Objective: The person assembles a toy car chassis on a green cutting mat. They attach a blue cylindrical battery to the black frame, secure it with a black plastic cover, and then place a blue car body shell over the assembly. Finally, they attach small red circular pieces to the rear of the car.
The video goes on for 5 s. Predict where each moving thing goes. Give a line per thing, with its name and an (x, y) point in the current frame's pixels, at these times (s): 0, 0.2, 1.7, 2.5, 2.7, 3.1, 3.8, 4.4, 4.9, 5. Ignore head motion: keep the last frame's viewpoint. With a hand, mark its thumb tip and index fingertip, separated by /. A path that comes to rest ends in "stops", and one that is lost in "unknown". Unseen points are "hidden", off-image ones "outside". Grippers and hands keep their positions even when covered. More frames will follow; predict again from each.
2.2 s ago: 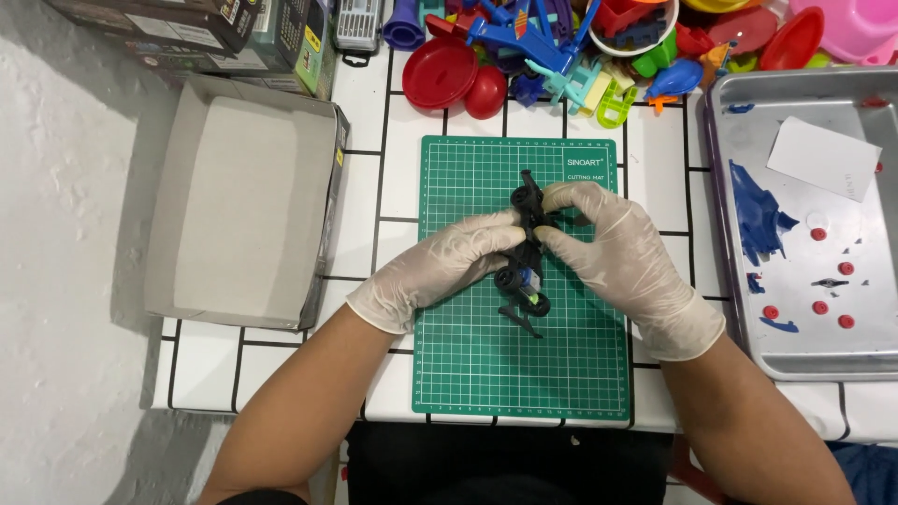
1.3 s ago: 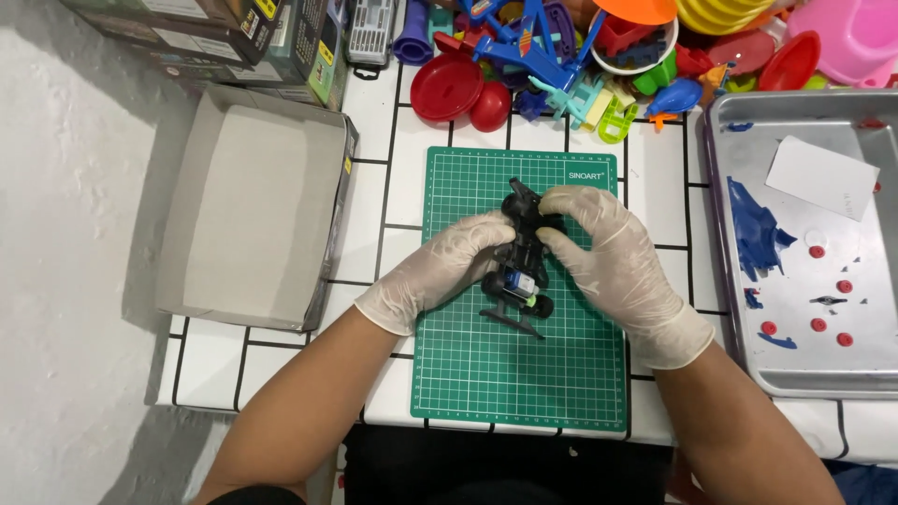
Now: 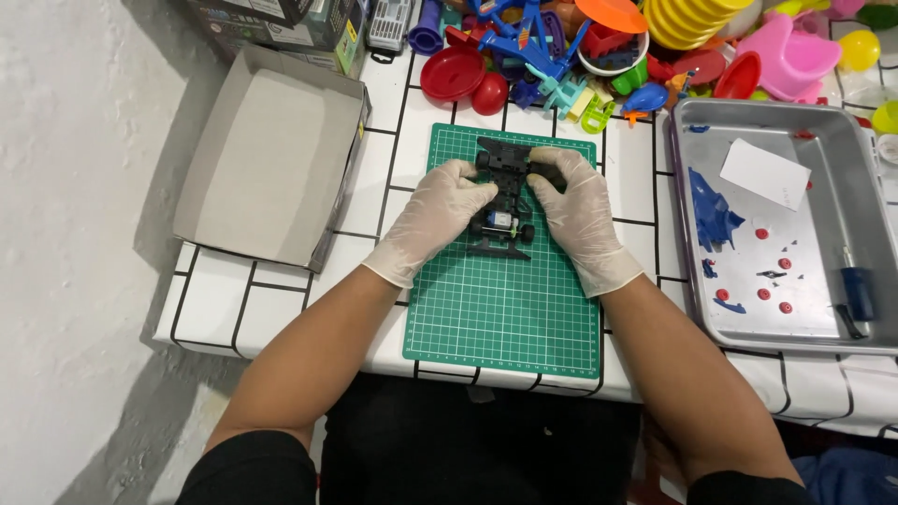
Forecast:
left hand: (513, 189)/(482, 178) (491, 191)/(468, 170) (474, 169)/(472, 160) (476, 166)/(470, 168) (475, 166)/(470, 170) (476, 166)/(470, 173) (481, 168)/(471, 159) (478, 169)/(470, 157) (476, 169)/(472, 141) (477, 168)/(475, 143)
right hand: (530, 178)/(532, 155) (528, 181)/(529, 156) (528, 177)/(532, 174) (528, 175)/(530, 174) (529, 175)/(530, 175) (526, 175)/(529, 175) (526, 179)/(530, 172) (529, 177)/(531, 171) (528, 184)/(538, 158) (530, 181)/(534, 158)

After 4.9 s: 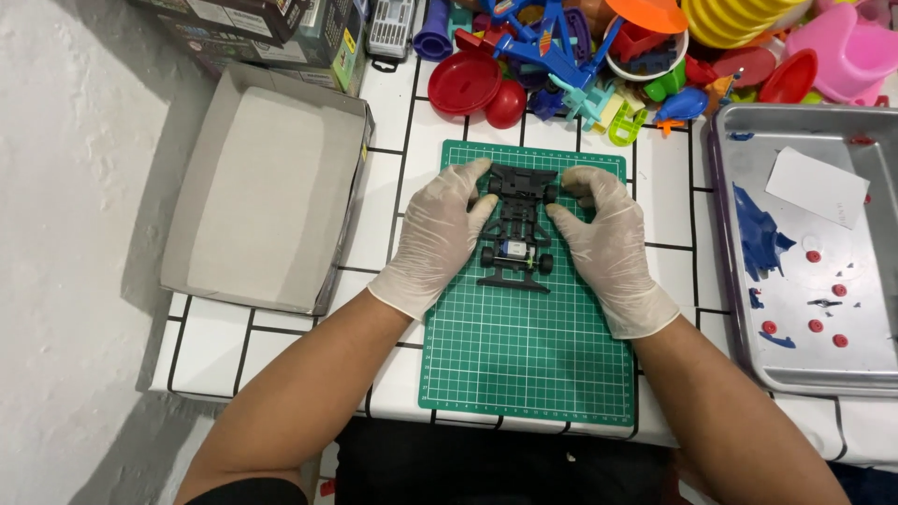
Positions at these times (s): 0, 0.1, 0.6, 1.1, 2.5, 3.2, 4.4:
black toy car chassis: (518, 226) (518, 227) (516, 221) (514, 220) (518, 251) stops
blue car body shell: (759, 236) (759, 236) (759, 236) (759, 236) (759, 236) (759, 236) (618, 205)
left hand: (493, 196)/(488, 165) (495, 196)/(492, 167) (473, 171)/(469, 144) (469, 169)/(463, 138) (515, 228)/(521, 185) (498, 241)/(525, 179) (550, 218)/(549, 181)
right hand: (550, 209)/(562, 181) (553, 206)/(557, 182) (566, 230)/(530, 235) (511, 273)/(509, 265) (609, 368)/(520, 319) (767, 225)/(811, 201) (638, 207)/(653, 198)

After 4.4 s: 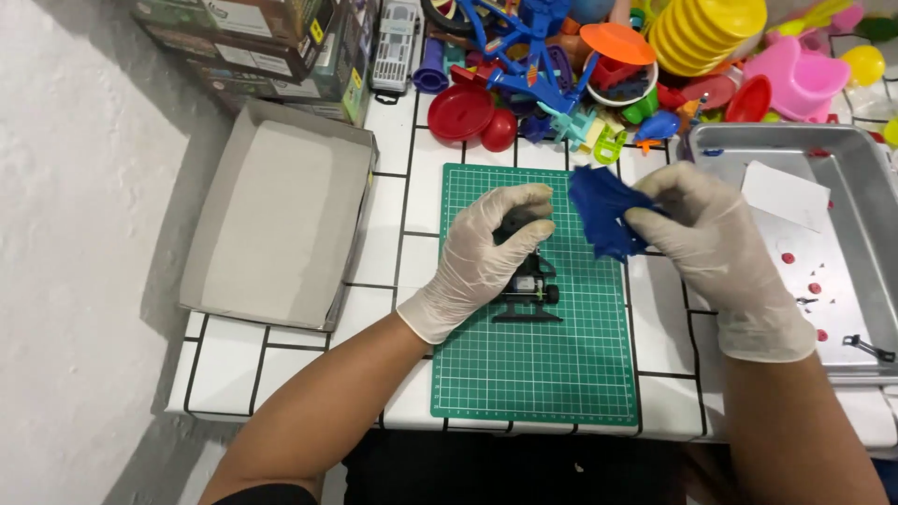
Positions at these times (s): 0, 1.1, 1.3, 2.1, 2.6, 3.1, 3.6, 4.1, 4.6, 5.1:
blue car body shell: (609, 213) (559, 235) (558, 224) (523, 257) stops
left hand: (550, 226)/(547, 193) (534, 208)/(533, 191) (491, 185)/(497, 158) (514, 315)/(517, 206) (509, 301)/(518, 213) (510, 311)/(521, 217) stops
right hand: (627, 214)/(639, 206) (601, 293)/(558, 214) (567, 286)/(564, 195) (509, 318)/(532, 229) (546, 314)/(531, 228) (548, 309)/(529, 241) stops

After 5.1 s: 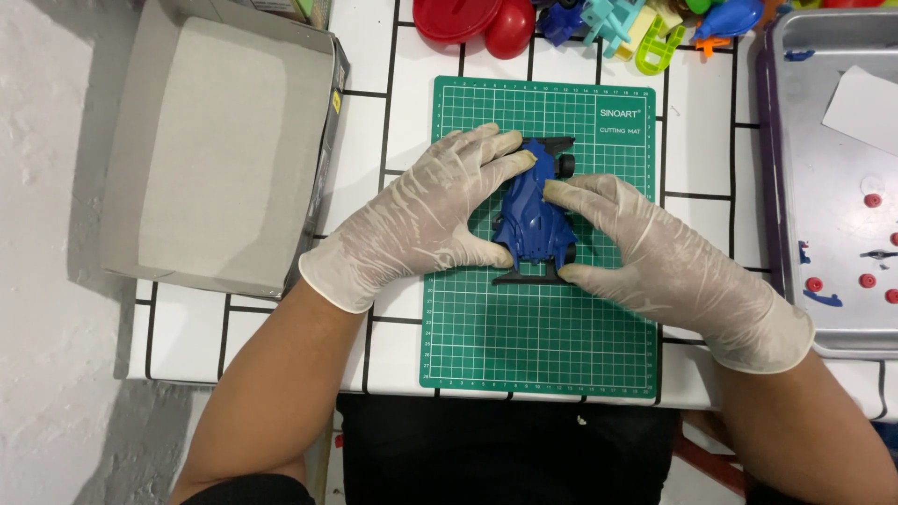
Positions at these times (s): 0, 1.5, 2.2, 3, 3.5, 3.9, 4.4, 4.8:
black toy car chassis: (536, 212) (537, 215) (541, 202) (527, 169) (532, 158) (512, 160) (499, 163) (494, 160)
blue car body shell: (535, 208) (536, 205) (539, 193) (528, 172) (534, 155) (515, 156) (499, 156) (496, 152)
left hand: (514, 272)/(535, 155) (540, 229)/(527, 114) (540, 233)/(524, 84) (553, 152)/(530, 109) (582, 151)/(568, 137) (545, 118)/(545, 122) (520, 122)/(518, 135) (517, 118)/(517, 132)
right hand: (565, 273)/(543, 188) (542, 217)/(566, 227) (516, 224)/(554, 217) (525, 208)/(550, 181) (530, 178)/(555, 167) (566, 164)/(574, 135) (522, 217)/(511, 176) (521, 206)/(509, 168)

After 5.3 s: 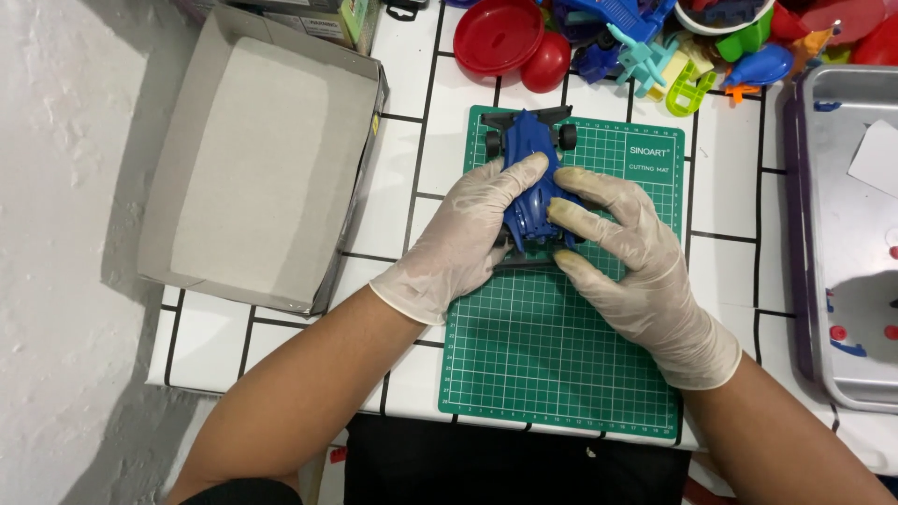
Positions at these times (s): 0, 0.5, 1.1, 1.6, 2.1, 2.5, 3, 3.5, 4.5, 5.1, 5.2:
black toy car chassis: (533, 191) (534, 189) (532, 189) (534, 184) (532, 174) (562, 196) (545, 185) (559, 194) (554, 184) stops
blue car body shell: (533, 181) (534, 179) (532, 179) (535, 176) (536, 170) (563, 196) (547, 179) (560, 188) (558, 178) stops
left hand: (556, 155)/(552, 162) (538, 153)/(556, 157) (535, 152)/(558, 159) (542, 158)/(573, 159) (541, 160)/(570, 140) (575, 200)/(588, 173) (580, 147)/(583, 151) (588, 189)/(578, 177) (584, 185)/(574, 167) (565, 185)/(568, 157) (565, 184)/(568, 158)
right hand: (551, 250)/(550, 203) (558, 245)/(555, 219) (557, 246)/(553, 221) (559, 246)/(552, 227) (588, 243)/(604, 184) (582, 246)/(601, 174) (612, 198)/(603, 172) (563, 219)/(559, 207) (640, 205)/(622, 251) outside outside/(897, 284)

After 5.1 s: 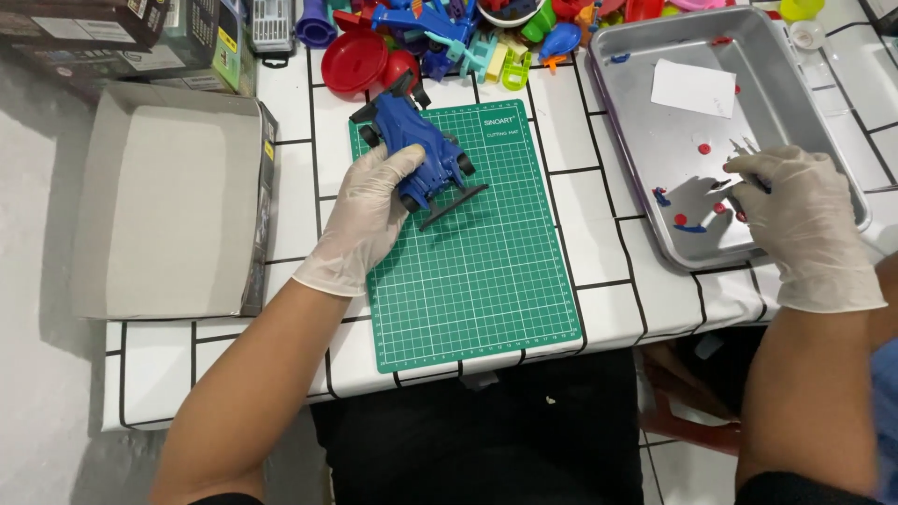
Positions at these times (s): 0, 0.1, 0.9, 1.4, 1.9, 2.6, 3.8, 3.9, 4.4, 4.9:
black toy car chassis: (418, 151) (419, 152) (390, 146) (387, 152) (385, 152) (390, 159) (400, 167) stops
blue car body shell: (418, 146) (418, 145) (390, 141) (386, 146) (385, 148) (391, 154) (402, 160) stops
small black plastic clip: (720, 185) (723, 183) (452, 188) (424, 188) (418, 182) (419, 190) (413, 194) (412, 195) (415, 196) hidden
left hand: (419, 149)/(424, 132) (418, 148)/(423, 132) (381, 132)/(398, 124) (395, 131)/(394, 130) (393, 131)/(389, 133) (408, 136)/(401, 139) (414, 140)/(421, 145) (413, 139)/(420, 145) (414, 141)/(422, 149) (420, 141)/(427, 151)
right hand: (738, 187)/(732, 167) (730, 193)/(722, 175) (470, 189)/(451, 155) (442, 194)/(433, 166) (440, 186)/(428, 161) (435, 191)/(427, 172) (419, 200)/(423, 175) (419, 199)/(421, 177) (412, 193)/(420, 172) (419, 203)/(418, 181)

